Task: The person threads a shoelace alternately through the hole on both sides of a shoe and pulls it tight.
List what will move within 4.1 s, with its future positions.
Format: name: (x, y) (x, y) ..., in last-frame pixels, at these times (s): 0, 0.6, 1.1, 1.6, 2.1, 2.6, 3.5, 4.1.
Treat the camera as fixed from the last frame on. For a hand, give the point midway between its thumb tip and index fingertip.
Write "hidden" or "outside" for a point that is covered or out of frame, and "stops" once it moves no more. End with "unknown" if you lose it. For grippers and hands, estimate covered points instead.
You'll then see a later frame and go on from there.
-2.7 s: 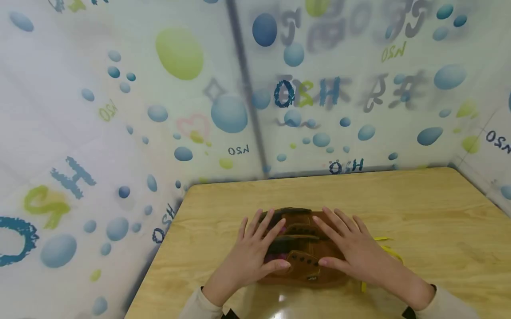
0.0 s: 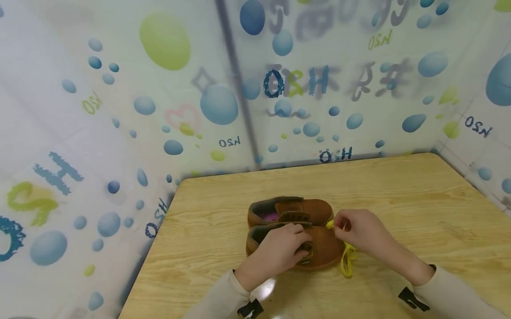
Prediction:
yellow shoelace: (347, 253) (353, 255) (317, 252) (313, 250) hidden hidden (323, 262) (310, 246)
left hand: (305, 249) (306, 248) (305, 249) (304, 249) (304, 251) (306, 246) (311, 244) (286, 185)
right hand: (334, 229) (331, 232) (313, 253) (310, 252) (308, 252) (307, 250) (309, 253) (311, 254)

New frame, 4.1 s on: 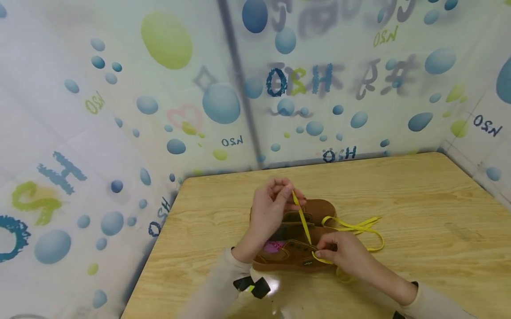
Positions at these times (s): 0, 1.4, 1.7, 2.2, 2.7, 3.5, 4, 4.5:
yellow shoelace: (312, 248) (321, 260) (323, 262) (323, 262) (324, 262) (322, 261) (322, 261) (309, 226)
left hand: (288, 185) (301, 227) (302, 221) (303, 221) (302, 220) (304, 229) (307, 217) (280, 157)
right hand: (313, 256) (307, 220) (307, 221) (307, 221) (308, 222) (309, 231) stops

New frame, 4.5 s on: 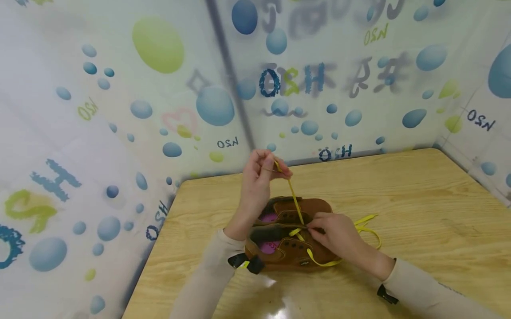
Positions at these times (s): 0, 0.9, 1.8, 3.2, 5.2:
yellow shoelace: (301, 226) (296, 226) (312, 253) (299, 240) hidden
left hand: (271, 158) (224, 187) (298, 247) (289, 243) unknown
right hand: (304, 230) (303, 229) (298, 245) (299, 247) (302, 248)

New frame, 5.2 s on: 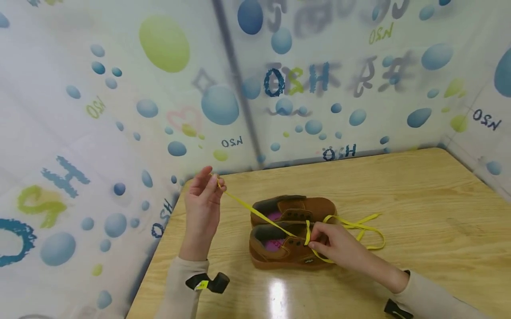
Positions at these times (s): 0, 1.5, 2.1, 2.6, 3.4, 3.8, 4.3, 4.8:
yellow shoelace: hidden (310, 239) (322, 236) (320, 229) (326, 250) (322, 251) (320, 251) (318, 250)
right hand: (306, 246) (310, 247) (332, 204) (339, 183) (307, 209) (305, 220) (302, 222) (297, 223)

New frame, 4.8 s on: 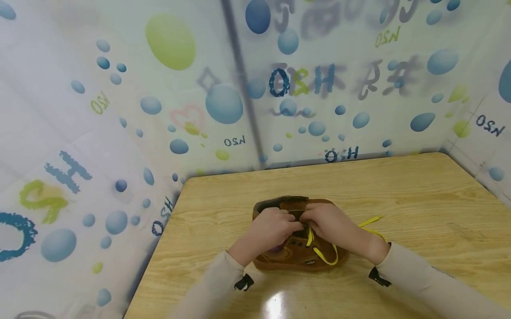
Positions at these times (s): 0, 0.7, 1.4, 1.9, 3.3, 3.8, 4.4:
yellow shoelace: (321, 252) (319, 242) (308, 233) (304, 233) (301, 238) (304, 229) hidden
left hand: (295, 228) (298, 223) (283, 238) (271, 245) (291, 242) (292, 242) (296, 243)
right hand: (300, 224) (302, 214) (308, 228) (310, 229) (296, 240) stops

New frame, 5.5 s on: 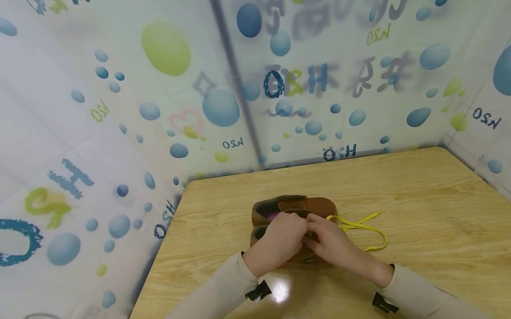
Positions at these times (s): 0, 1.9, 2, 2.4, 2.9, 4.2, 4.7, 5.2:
yellow shoelace: hidden (288, 231) (284, 232) (289, 236) (290, 238) (297, 234) (301, 235) (303, 236)
left hand: (295, 239) (265, 225) (256, 222) (264, 224) (270, 236) (284, 209) (285, 220) (293, 217)
right hand: (296, 239) (297, 238) (298, 238) (299, 239) (298, 238) (296, 228) stops

